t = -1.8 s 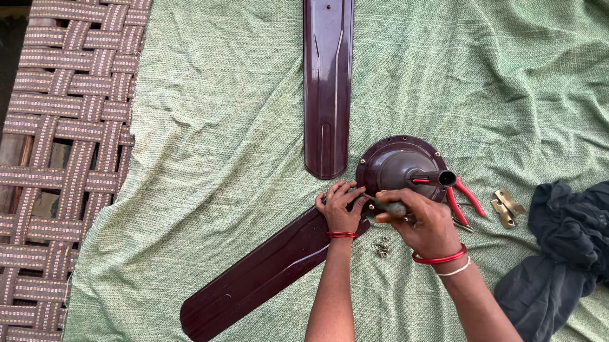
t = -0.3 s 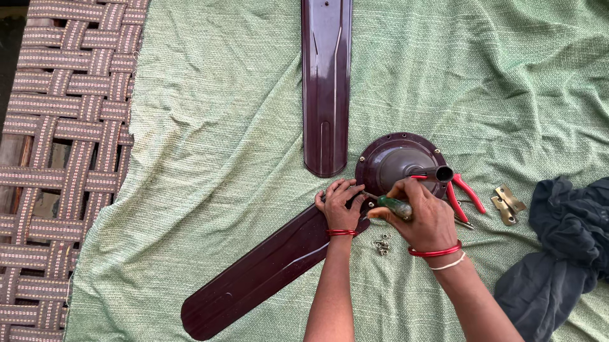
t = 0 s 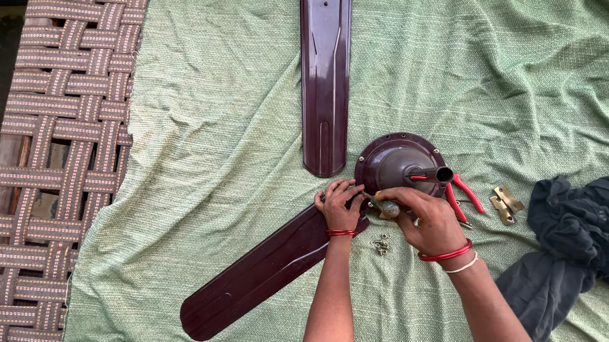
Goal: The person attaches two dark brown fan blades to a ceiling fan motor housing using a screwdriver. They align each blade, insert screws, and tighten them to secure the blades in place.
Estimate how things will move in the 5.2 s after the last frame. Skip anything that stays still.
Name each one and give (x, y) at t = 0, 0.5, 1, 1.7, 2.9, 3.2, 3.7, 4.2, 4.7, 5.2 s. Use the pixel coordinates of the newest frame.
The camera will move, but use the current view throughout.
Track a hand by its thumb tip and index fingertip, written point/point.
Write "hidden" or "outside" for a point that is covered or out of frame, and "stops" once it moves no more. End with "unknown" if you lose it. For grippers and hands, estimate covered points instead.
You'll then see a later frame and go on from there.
green-handled screwdriver: (382, 204) (388, 201) (399, 224) (395, 233) (397, 238) stops
right hand: (392, 215)/(381, 195) (376, 215)/(390, 194) (386, 243)/(398, 219) (371, 243)/(373, 226) (373, 206)/(373, 198) (383, 225)/(375, 205) (385, 224)/(375, 206) (384, 225)/(376, 211) stops

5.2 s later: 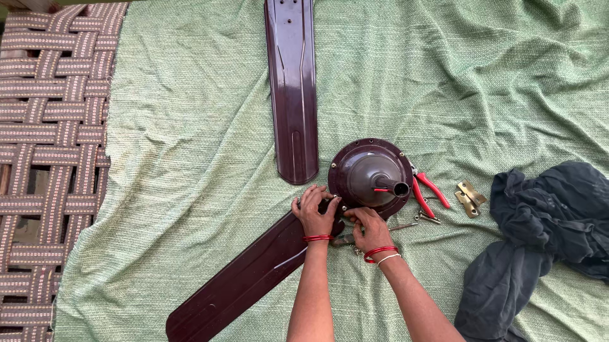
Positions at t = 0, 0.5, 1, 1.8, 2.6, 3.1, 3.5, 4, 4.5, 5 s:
dark brown fan blade: (248, 274) (247, 273) (249, 273) (248, 273) (248, 275) (249, 276) (247, 271) (248, 271) (224, 252) (199, 194)
left hand: (340, 198)/(332, 199) (339, 202)/(334, 195) (337, 198)/(332, 198) (337, 200)/(331, 197) (339, 200)/(331, 200) (336, 204)/(329, 196) (335, 184)/(326, 171) (342, 232)/(325, 186) (320, 224)/(322, 183) (300, 195)/(317, 161)
right hand: (358, 225)/(348, 214) (357, 225)/(348, 213) (358, 224)/(349, 214) (359, 219)/(352, 210) (367, 185)/(374, 177) (364, 198)/(384, 162) (392, 212)/(421, 188) (389, 207)/(413, 196) (387, 222)/(409, 213) (402, 198)/(419, 183)

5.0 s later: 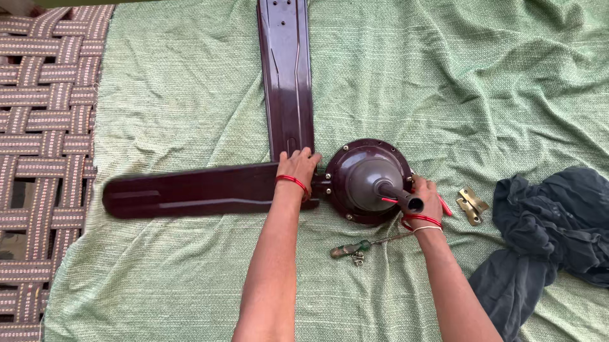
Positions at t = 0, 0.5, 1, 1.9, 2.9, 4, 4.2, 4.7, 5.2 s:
ceiling fan motor housing with downrod: (368, 181) (370, 182) (370, 179) (367, 184) (360, 191) stops
dark brown fan blade: (210, 190) (218, 156) (224, 148) (317, 66) (379, 61) (392, 66) stops
dark brown fan blade: (286, 87) (286, 87) (286, 87) (286, 87) (286, 87) (296, 88) (286, 91) (287, 155) (289, 158)
left hand: (303, 190)/(318, 158) (308, 167)/(320, 138) (346, 197)/(316, 185) (334, 179)/(320, 163) (320, 187)/(319, 170) (280, 167)/(274, 169) (256, 168)/(254, 170) (229, 216)/(229, 212) (302, 207)/(270, 174)
right hand: (397, 191)/(413, 178) (394, 192)/(415, 154) (397, 188)/(411, 153) (396, 199)/(418, 182) (394, 196)/(405, 185) (397, 199)/(400, 184) (397, 200)/(402, 186) stops

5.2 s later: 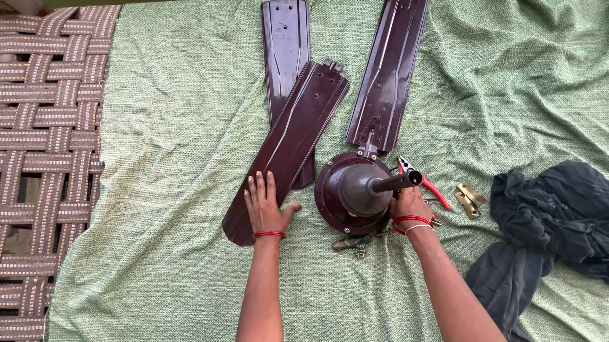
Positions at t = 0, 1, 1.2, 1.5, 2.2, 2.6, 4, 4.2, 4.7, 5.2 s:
dark brown fan blade: (285, 154) (284, 152) (285, 152) (263, 174) (260, 194) (262, 193) (247, 217) (233, 228) (222, 238) (207, 233)
left hand: (299, 205)/(267, 172) (297, 193)/(250, 170) (297, 198)/(250, 166) (259, 222)/(220, 176) (248, 249)/(218, 192) (248, 249)/(221, 191) (292, 220)/(280, 156) (280, 233)/(275, 169) (269, 249)/(273, 182) (249, 245)/(264, 183)
right hand: (394, 198)/(404, 185) (394, 199)/(403, 183) (395, 198)/(405, 185) (396, 198)/(406, 188) (394, 198)/(406, 189) (395, 198)/(406, 188) (390, 203)/(387, 172) (371, 228)/(385, 178) (351, 224)/(394, 177) (348, 222)/(396, 180)

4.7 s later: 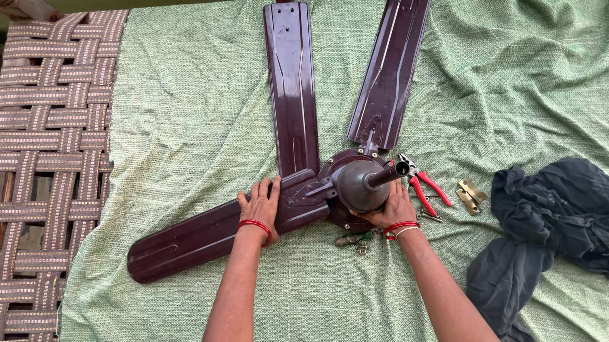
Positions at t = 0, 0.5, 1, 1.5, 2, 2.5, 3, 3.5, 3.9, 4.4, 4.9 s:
dark brown fan blade: (227, 229) (212, 226) (215, 221) (217, 220) (218, 219) (218, 222) (220, 222) (220, 219) stops
left hand: (273, 243)/(276, 178) (254, 240)/(266, 180) (253, 231)/(267, 175) (303, 223)/(286, 171) (321, 203)/(317, 179) (320, 204)/(317, 183) (317, 198)/(318, 184) (316, 192)/(317, 180) (316, 193)/(317, 180) (316, 194)/(317, 179) (324, 202)/(320, 180)
right hand: (353, 217)/(394, 171) (350, 215)/(395, 173) (350, 215)/(395, 171) (349, 215)/(393, 174) (350, 215)/(395, 173) (349, 216)/(393, 175) (349, 216)/(391, 175) (360, 213)/(391, 179) (370, 226)/(377, 223) (367, 248)/(370, 237) (373, 245)/(377, 241)

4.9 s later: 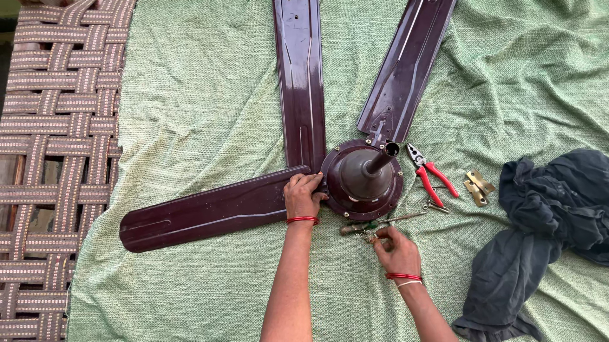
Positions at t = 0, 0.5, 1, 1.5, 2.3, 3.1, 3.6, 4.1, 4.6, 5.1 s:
small metal screw: (374, 237) (350, 218) (347, 212) (332, 198) (328, 190) (327, 181) stops
right hand: (375, 241)/(379, 236) (350, 223)/(355, 216) (347, 217)/(350, 207) (333, 201)/(337, 192) (331, 195)/(333, 187) (333, 189)/(329, 184) stops

